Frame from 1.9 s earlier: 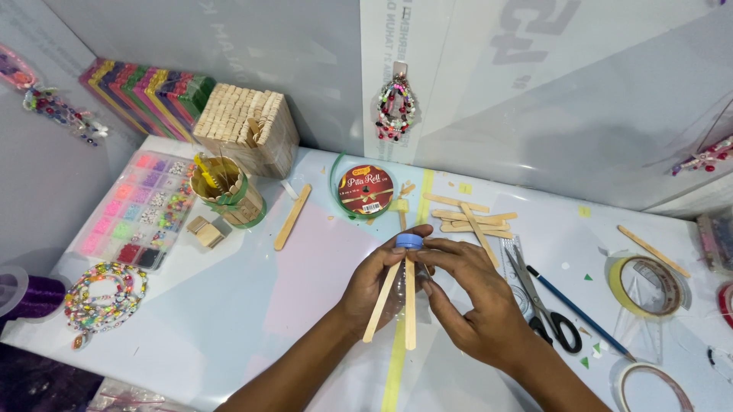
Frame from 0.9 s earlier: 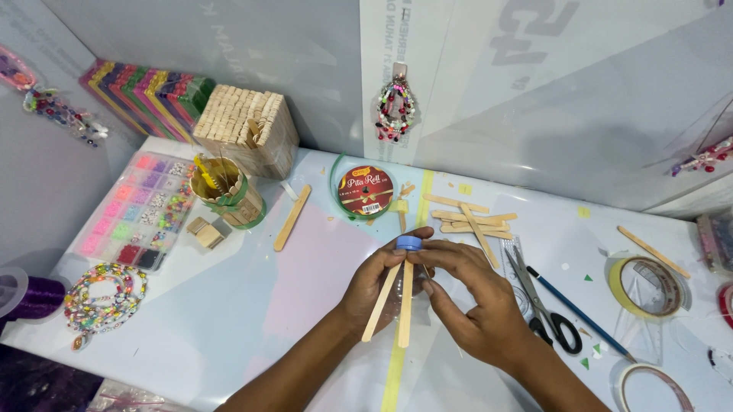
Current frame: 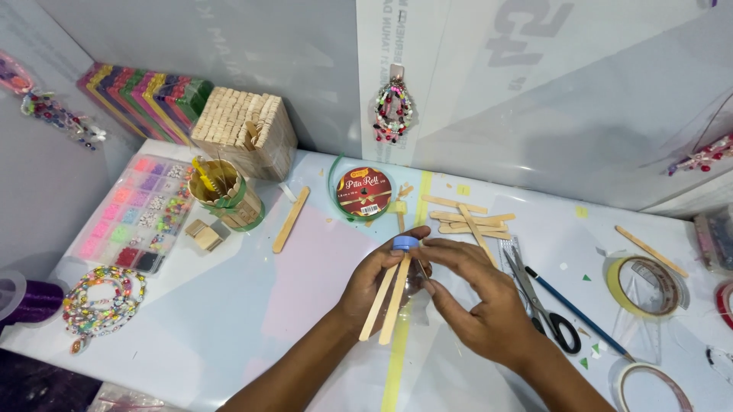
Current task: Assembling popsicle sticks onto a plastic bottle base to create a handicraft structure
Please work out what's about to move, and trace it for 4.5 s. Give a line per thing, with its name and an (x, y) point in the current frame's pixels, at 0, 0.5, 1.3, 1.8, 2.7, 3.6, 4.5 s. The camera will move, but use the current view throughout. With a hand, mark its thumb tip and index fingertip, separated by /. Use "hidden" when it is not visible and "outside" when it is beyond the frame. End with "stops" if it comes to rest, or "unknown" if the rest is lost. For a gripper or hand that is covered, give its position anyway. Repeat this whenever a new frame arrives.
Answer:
wooden popsicle stick: (378, 302) (379, 298) (381, 300) (386, 302) (376, 293) (368, 290) (380, 276)
wooden popsicle stick: (395, 300) (388, 292) (393, 294) (417, 299) (406, 291) (400, 288) (409, 273)
wooden popsicle stick: (423, 270) (437, 300) hidden hidden hidden (434, 309) (431, 287)
wooden popsicle stick: (476, 235) (473, 232) (452, 294) (445, 295) (427, 301) (417, 298) (423, 282)
right hand: (428, 285)/(418, 251) (484, 256)/(487, 249) (430, 281)/(434, 274) (430, 282)/(427, 279) (422, 294)/(416, 278) (395, 349)/(402, 265) (414, 304)/(406, 259)

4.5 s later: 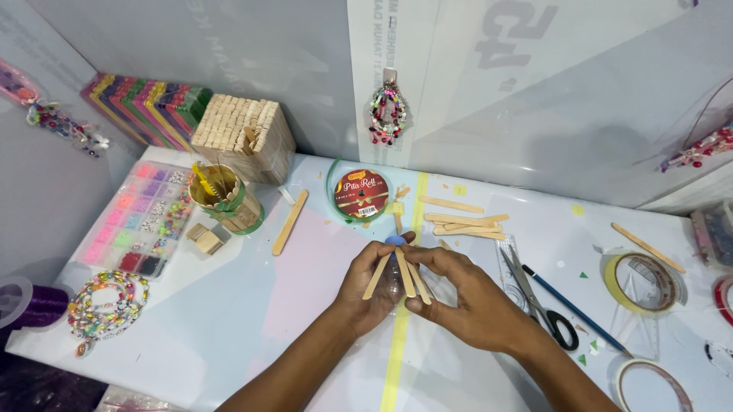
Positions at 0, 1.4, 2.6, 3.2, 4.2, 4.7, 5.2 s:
small clear plastic bottle with blue cap: (393, 272) (394, 271) (391, 272) (392, 270) (400, 279) (399, 278) (404, 291)
wooden popsicle stick: (377, 276) (375, 282) (376, 280) (380, 282) (393, 312) (408, 320) (453, 284)
wooden popsicle stick: (405, 272) (410, 274) (404, 274) (408, 276) (472, 297) hidden hidden
wooden popsicle stick: (427, 286) (430, 287) (428, 290) (435, 295) (431, 287) (417, 263) (434, 300)
wooden popsicle stick: (417, 280) (421, 280) (410, 280) (420, 281) (487, 300) hidden hidden
left hand: (395, 247)/(412, 236) (391, 244)/(409, 234) (389, 245)/(409, 234) (389, 241)/(406, 230) (397, 255)/(404, 225) (406, 261)/(405, 225) (418, 260)/(424, 241)
right hand: (409, 302)/(402, 258) (408, 305)/(401, 263) (408, 313)/(401, 262) (443, 330)/(400, 241) (474, 280)/(488, 271) (411, 302)/(422, 286) (460, 272)/(453, 251)

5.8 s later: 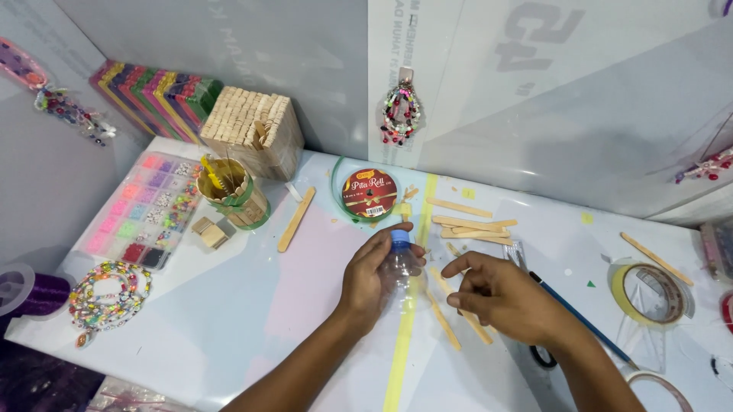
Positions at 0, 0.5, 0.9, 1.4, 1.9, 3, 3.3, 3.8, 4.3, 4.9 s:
wooden popsicle stick: (442, 318) (435, 331) (453, 313) (453, 316) (450, 321) (445, 325) (444, 323) (445, 324) (448, 319) (448, 318)
left hand: (387, 236)/(410, 228) (381, 233)/(407, 220) (382, 232)/(410, 221) (386, 234)/(413, 220) (389, 235)/(411, 217) (386, 238)/(410, 216) (382, 233)/(408, 216) (388, 237)/(410, 217) (378, 232)/(403, 212) (383, 231)/(403, 212)
right hand: (451, 298)/(446, 285) (423, 326)/(421, 306) (446, 309)/(441, 291) (443, 312)/(443, 296) (438, 312)/(441, 301) (431, 317)/(444, 310) (431, 317)/(447, 311) (429, 318)/(448, 316) (437, 316)/(455, 317) (437, 316)/(454, 316)

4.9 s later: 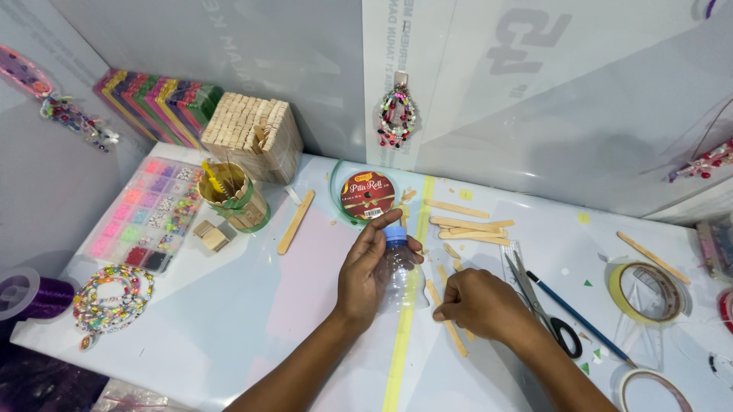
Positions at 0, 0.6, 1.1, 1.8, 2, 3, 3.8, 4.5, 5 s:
small clear plastic bottle with blue cap: (400, 269) (401, 270) (405, 276) (397, 280) (392, 283) hidden hidden (337, 224) (337, 224)
wooden popsicle stick: (456, 301) (456, 301) (456, 301) (456, 301) hidden hidden (473, 275) (490, 272) (482, 304)
wooden popsicle stick: (447, 319) (446, 319) (448, 319) (491, 266) (471, 291) (457, 290) (417, 269) (448, 308) (431, 308)
left hand: (381, 233)/(401, 214) (381, 233)/(403, 216) (389, 237)/(406, 215) (401, 248)/(396, 240) (393, 252)/(388, 246) (458, 267)/(438, 285) (419, 252)/(414, 250) (446, 288)/(452, 263) (426, 287)/(424, 281)
right hand: (436, 317)/(452, 317) (436, 317)/(457, 314) (438, 316)/(452, 314) (492, 260)/(484, 257) (473, 289)/(466, 286) (477, 286)/(468, 292) (479, 295)/(481, 288) (495, 284)/(490, 282) (469, 303)/(474, 293)

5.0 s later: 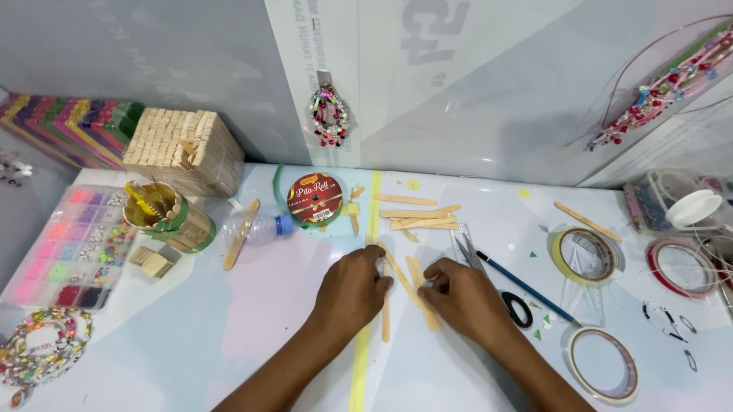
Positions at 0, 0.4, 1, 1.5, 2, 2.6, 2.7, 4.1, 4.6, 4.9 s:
wooden popsicle stick: (421, 293) (408, 295) (412, 316) (407, 292) (407, 292) (407, 292) (407, 292) (416, 301) stops
wooden popsicle stick: (402, 276) (402, 276) (402, 276) (389, 281) (400, 273) (397, 292) (397, 292) (395, 298) stops
wooden popsicle stick: hidden (419, 310) (403, 308) (403, 308) (403, 308) (403, 293) stops
left hand: (379, 282)/(377, 276) (385, 304)/(378, 266) (393, 307)/(389, 272) (376, 303)/(380, 272) (376, 305)/(379, 272) (384, 306)/(381, 267) (385, 303)/(381, 266) (397, 320)/(397, 279) stops
right hand: (423, 291)/(428, 281) (419, 319)/(411, 272) (419, 314)/(408, 279) (399, 300)/(395, 248) (412, 257)/(415, 247) (396, 333)/(404, 329) (408, 318)/(409, 304) (421, 340)/(415, 287) (413, 340)/(411, 286) (412, 338)/(410, 286)

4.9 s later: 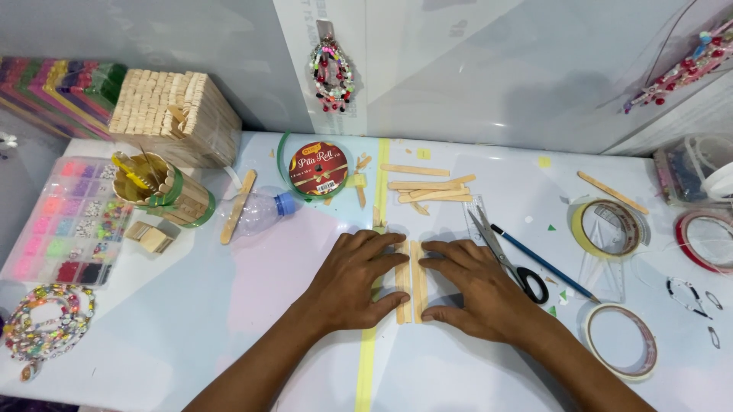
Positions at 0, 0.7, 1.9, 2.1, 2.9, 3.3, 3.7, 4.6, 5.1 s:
wooden popsicle stick: (400, 283) (401, 285) (400, 282) (400, 282) (391, 292) (385, 283) (371, 251) (379, 281) (387, 285)
wooden popsicle stick: (435, 195) (435, 195) (451, 186) (452, 196) (460, 267) (451, 277) (447, 279) (443, 280) (468, 282)
left hand: (408, 298)/(407, 261) (403, 282)/(409, 251) (383, 261)/(389, 241) (394, 284)/(392, 240) (385, 267)/(379, 255) (373, 276)/(370, 276) (370, 269)/(361, 277) (386, 305)/(386, 266) (383, 284)/(398, 250)
right hand: (422, 317)/(420, 263) (438, 274)/(428, 246) (472, 203)/(468, 194) (469, 208)/(465, 198) (455, 276)/(459, 265) (457, 285)/(447, 262) (445, 303)/(437, 262) (444, 321)/(429, 245) (452, 265)/(450, 235)

